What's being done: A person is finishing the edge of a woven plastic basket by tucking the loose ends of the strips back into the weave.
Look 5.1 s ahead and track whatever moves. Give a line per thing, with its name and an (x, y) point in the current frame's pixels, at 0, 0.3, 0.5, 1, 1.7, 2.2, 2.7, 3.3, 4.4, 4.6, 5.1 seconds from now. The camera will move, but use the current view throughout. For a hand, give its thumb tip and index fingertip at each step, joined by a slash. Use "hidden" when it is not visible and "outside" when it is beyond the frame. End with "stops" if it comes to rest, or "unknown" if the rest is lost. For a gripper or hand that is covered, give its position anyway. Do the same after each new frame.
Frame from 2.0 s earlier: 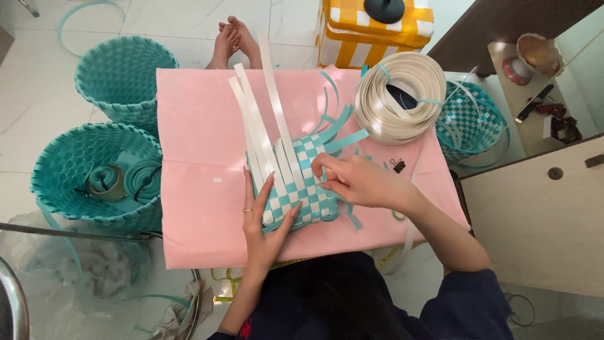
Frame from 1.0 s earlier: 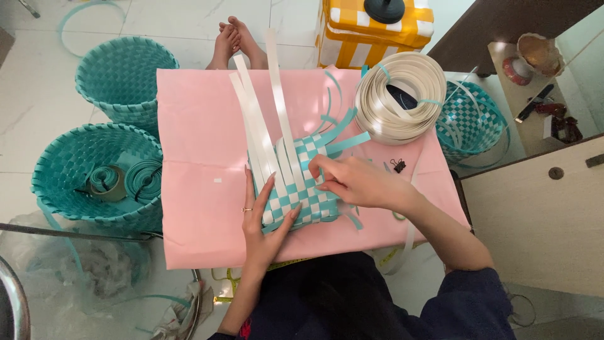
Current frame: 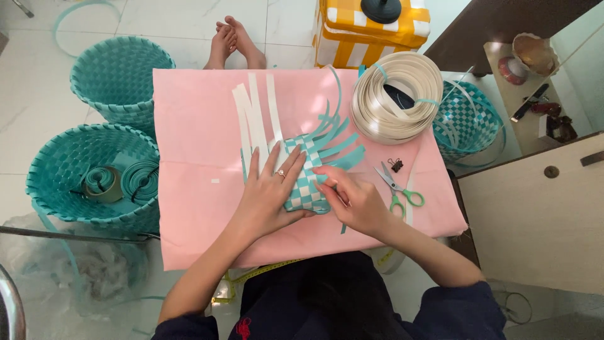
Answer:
right hand: (319, 184)/(318, 181) (324, 186)/(322, 173) (324, 184)/(325, 173) (325, 184)/(328, 174) (326, 184)/(328, 176) (326, 189)/(321, 180) (315, 188)/(313, 180) (347, 188)/(340, 192) (323, 190)/(343, 198) (334, 185)/(350, 202) (321, 190)/(325, 191)

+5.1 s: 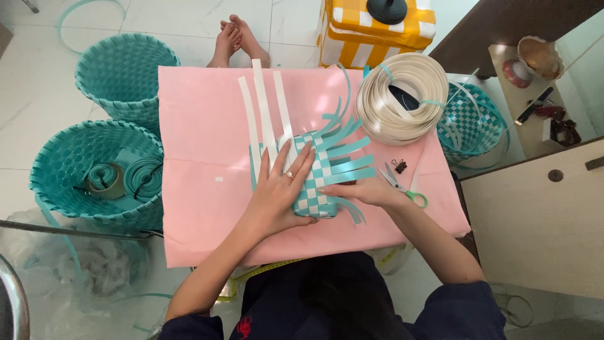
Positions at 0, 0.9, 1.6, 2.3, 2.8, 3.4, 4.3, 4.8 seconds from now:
small unfinished teal and white checkered basket with loose strips: (293, 177) (294, 183) (297, 183) (293, 181) (292, 181) (282, 184) stops
left hand: (314, 219)/(316, 151) (301, 201)/(255, 145) (300, 195)/(255, 146) (296, 193)/(251, 141) (291, 194)/(250, 143) (263, 197)/(239, 157) (281, 200)/(224, 152) (285, 204)/(230, 153)
right hand: (324, 189)/(328, 191) (328, 196)/(342, 199) (328, 193)/(334, 200) (336, 194)/(328, 191) (336, 198)/(324, 197) (307, 193)/(295, 187) (348, 184)/(335, 175) (341, 178)/(327, 173)

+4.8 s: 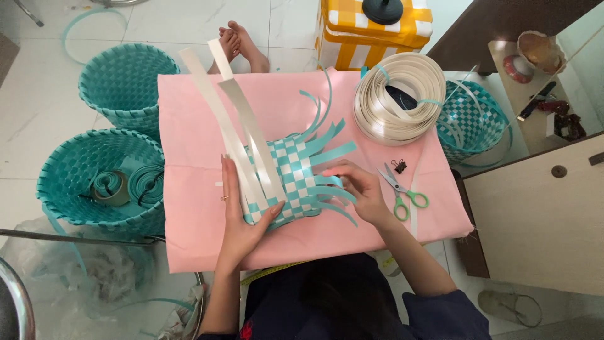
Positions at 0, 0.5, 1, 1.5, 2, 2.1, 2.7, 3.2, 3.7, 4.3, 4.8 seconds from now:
right hand: (338, 180)/(325, 175) (319, 194)/(322, 191) (324, 184)/(329, 186) (325, 185)/(331, 184) (320, 187)/(329, 187) (315, 188)/(325, 189) stops

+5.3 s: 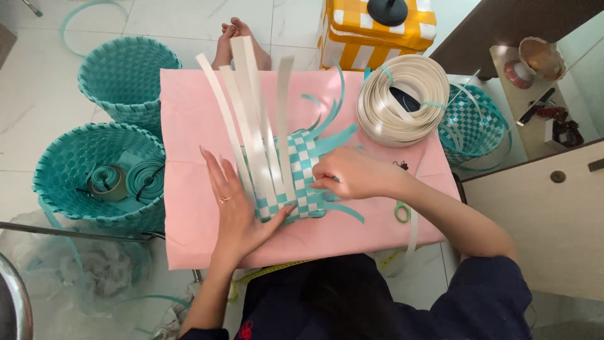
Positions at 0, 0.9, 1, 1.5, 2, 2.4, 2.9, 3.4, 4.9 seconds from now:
left hand: (294, 207)/(225, 156) (310, 209)/(299, 153) (310, 209)/(299, 152) (310, 209)/(299, 154) (311, 209)/(300, 153) (311, 209)/(299, 153) (312, 212)/(301, 153) (311, 213)/(301, 153) (312, 218)/(306, 157)
right hand: (318, 181)/(331, 185) (320, 182)/(321, 179) (316, 180)/(320, 175) (314, 174)/(305, 150) (312, 171)/(320, 166) (317, 173)/(328, 176) (303, 179)/(309, 174) (330, 178)/(321, 182) (319, 188)/(316, 191)

